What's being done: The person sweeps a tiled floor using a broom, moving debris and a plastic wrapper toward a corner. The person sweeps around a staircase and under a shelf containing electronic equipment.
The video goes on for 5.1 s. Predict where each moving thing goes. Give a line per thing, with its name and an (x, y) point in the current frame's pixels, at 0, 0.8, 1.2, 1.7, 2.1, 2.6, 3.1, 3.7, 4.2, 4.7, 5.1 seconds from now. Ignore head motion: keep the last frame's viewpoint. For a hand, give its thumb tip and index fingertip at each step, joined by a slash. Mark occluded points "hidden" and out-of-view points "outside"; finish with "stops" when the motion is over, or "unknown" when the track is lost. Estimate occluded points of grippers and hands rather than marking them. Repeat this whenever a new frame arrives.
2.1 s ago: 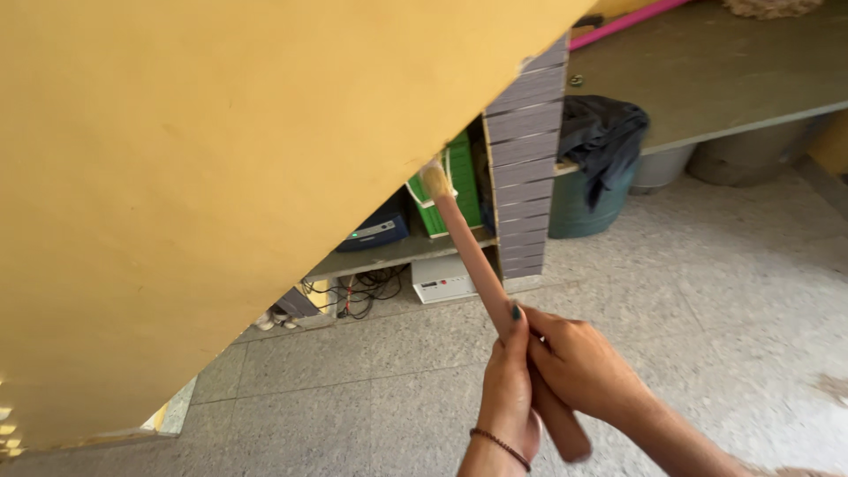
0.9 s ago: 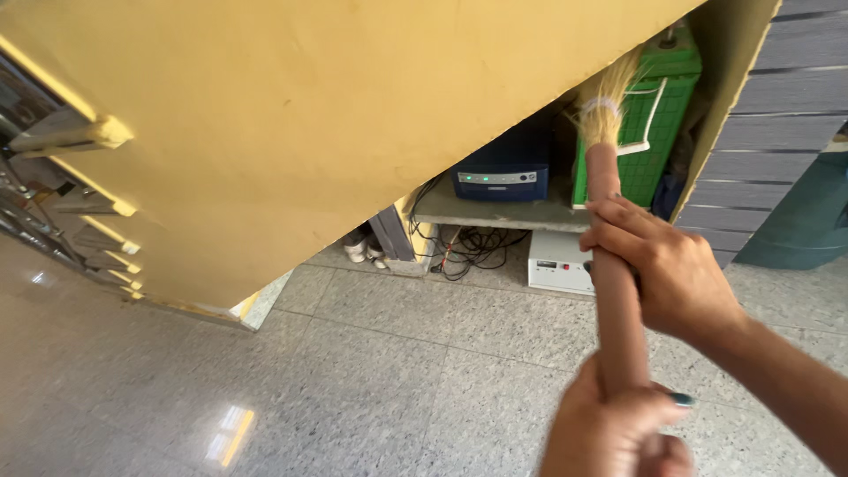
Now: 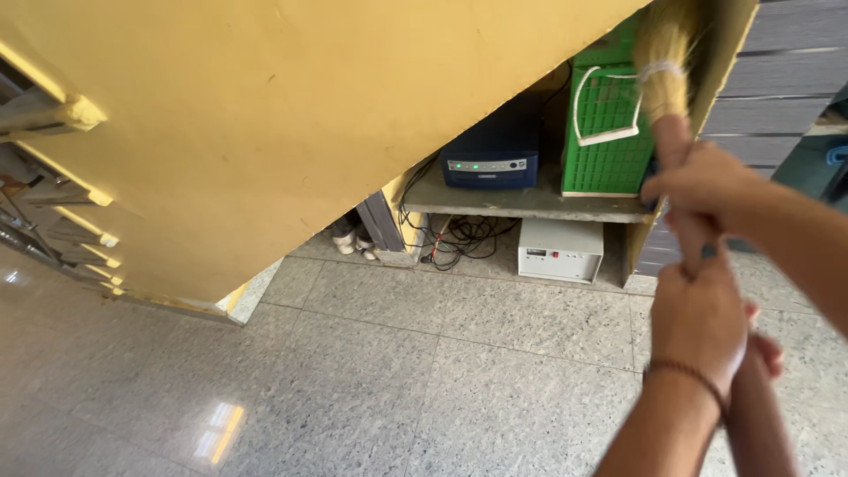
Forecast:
straw broom with pinkish-brown handle: (676, 148) (655, 104) (612, 105) (677, 69) (669, 69) (688, 67) (670, 81) (659, 59) (649, 68) (605, 129) (516, 172)
left hand: (716, 246)/(719, 272) (765, 199)/(746, 197) (711, 189)/(695, 197) (699, 211)/(678, 220) (734, 180)/(729, 195) (730, 161)/(739, 175) (679, 176)/(720, 184) (716, 197)/(726, 206) (674, 190)/(706, 197) (659, 288)/(671, 313) (550, 332)/(586, 356)
right hand: (646, 191)/(680, 170) (643, 143)/(648, 140) (602, 138)/(607, 139) (651, 122)/(669, 97) (657, 110)/(662, 105) (670, 96)/(674, 97) (645, 91)/(652, 96) (645, 101)/(655, 89) (632, 105)/(647, 95) (601, 176)/(603, 160) (508, 227)/(522, 202)

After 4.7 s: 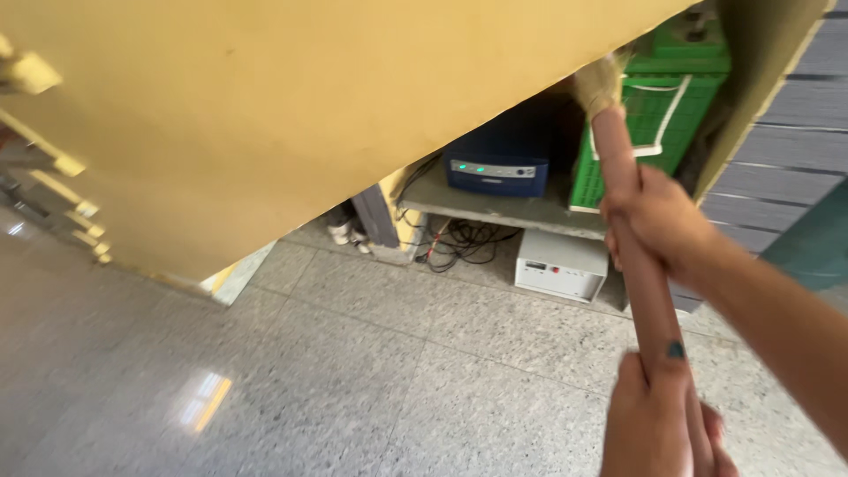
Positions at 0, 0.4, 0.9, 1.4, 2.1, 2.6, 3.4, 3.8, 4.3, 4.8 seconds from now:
straw broom with pinkish-brown handle: (615, 146) (503, 190) (458, 233) (501, 198) (486, 153) (402, 177) (372, 193) (425, 219) (462, 235) (459, 233)
left hand: (664, 349)/(676, 377) (529, 387)/(569, 419) (497, 365)/(521, 385) (520, 285)/(544, 298) (527, 258)/(536, 267) (462, 287)/(485, 300) (388, 325)/(410, 340) (423, 295)/(440, 330) (456, 336)/(470, 381) (452, 366)/(464, 392)
right hand: (605, 201)/(610, 180) (489, 255)/(509, 224) (459, 270)/(472, 255) (493, 220)/(511, 215) (493, 194)/(503, 176) (421, 225)/(426, 200) (391, 231)/(416, 200) (431, 237)/(451, 238) (469, 262)/(484, 264) (470, 268)/(495, 256)

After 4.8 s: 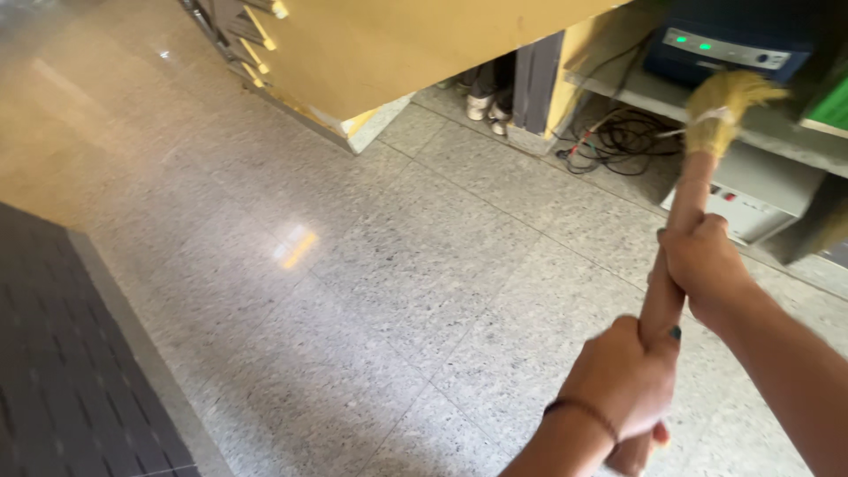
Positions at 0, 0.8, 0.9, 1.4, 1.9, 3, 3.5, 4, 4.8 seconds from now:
straw broom with pinkish-brown handle: (693, 186) outside outside (842, 193) outside outside outside outside (655, 137)
left hand: (675, 337)/(661, 368) (796, 424)/(765, 442) (802, 449)/(762, 475) outside/(710, 470) outside/(843, 190) outside/(836, 154) outside (815, 174)/(792, 185) (491, 184)/(500, 195)
right hand: (666, 232)/(695, 227) (784, 299)/(788, 281) (800, 328)/(799, 313) (787, 283)/(782, 262) outside (821, 181)/(824, 126) outside/(842, 152) (774, 189)/(787, 153) (529, 174)/(534, 177)

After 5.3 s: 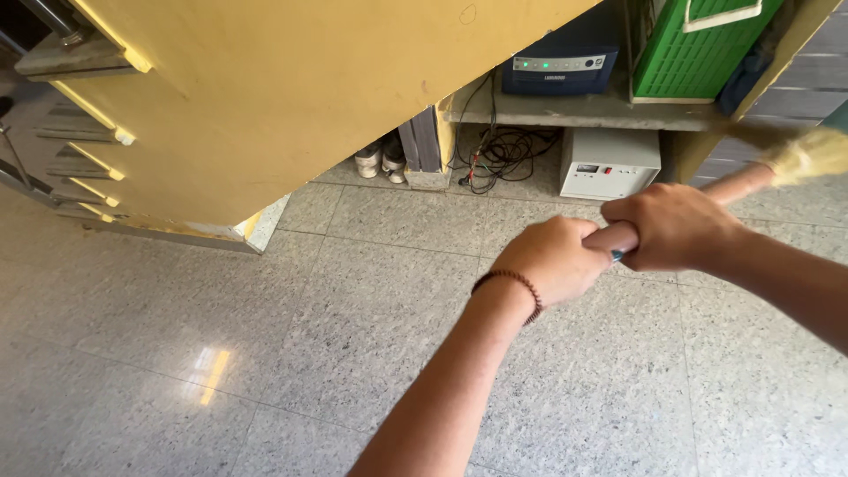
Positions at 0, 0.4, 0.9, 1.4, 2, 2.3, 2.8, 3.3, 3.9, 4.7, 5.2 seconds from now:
straw broom with pinkish-brown handle: (735, 186) (701, 190) (841, 275) (761, 135) (808, 23) outside outside (784, 189) (787, 307) (778, 288) (769, 289)
left hand: (613, 255)/(597, 275) (560, 247)/(529, 275) (569, 380)/(574, 357) outside/(577, 471) (762, 463)/(745, 385) outside outside (793, 430)/(729, 397) outside outside outside
right hand: (622, 248)/(616, 245) (564, 232)/(564, 221) (613, 311)/(609, 307) (571, 407)/(587, 387) (712, 280)/(670, 266) outside outside (734, 348)/(719, 310) (691, 421)/(667, 396) (715, 381)/(705, 371) (695, 385)/(703, 383)

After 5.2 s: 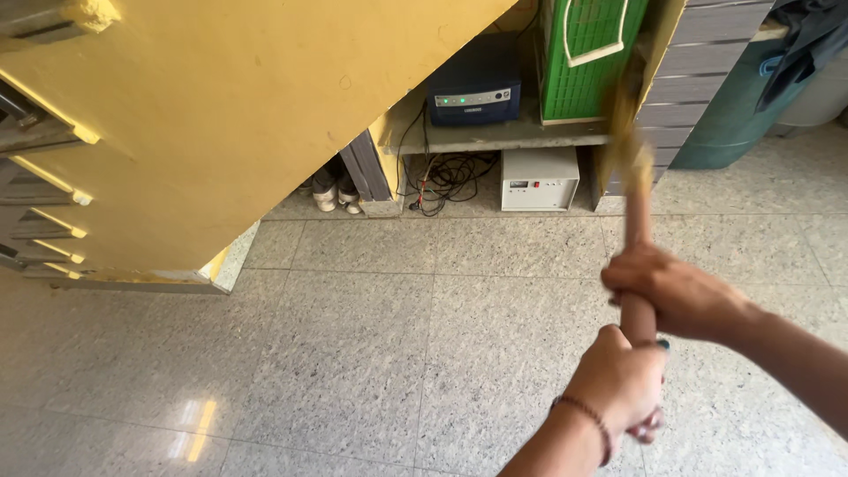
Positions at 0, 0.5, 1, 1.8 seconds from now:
straw broom with pinkish-brown handle: (639, 215) (659, 108) (658, 137) (683, 125)
left hand: (659, 353)/(648, 364) (686, 319)/(658, 315) (696, 294)/(672, 300) (711, 313)/(678, 311)
right hand: (612, 303)/(615, 299) (642, 210)/(645, 208) (636, 229)/(636, 219) (653, 235)/(646, 225)

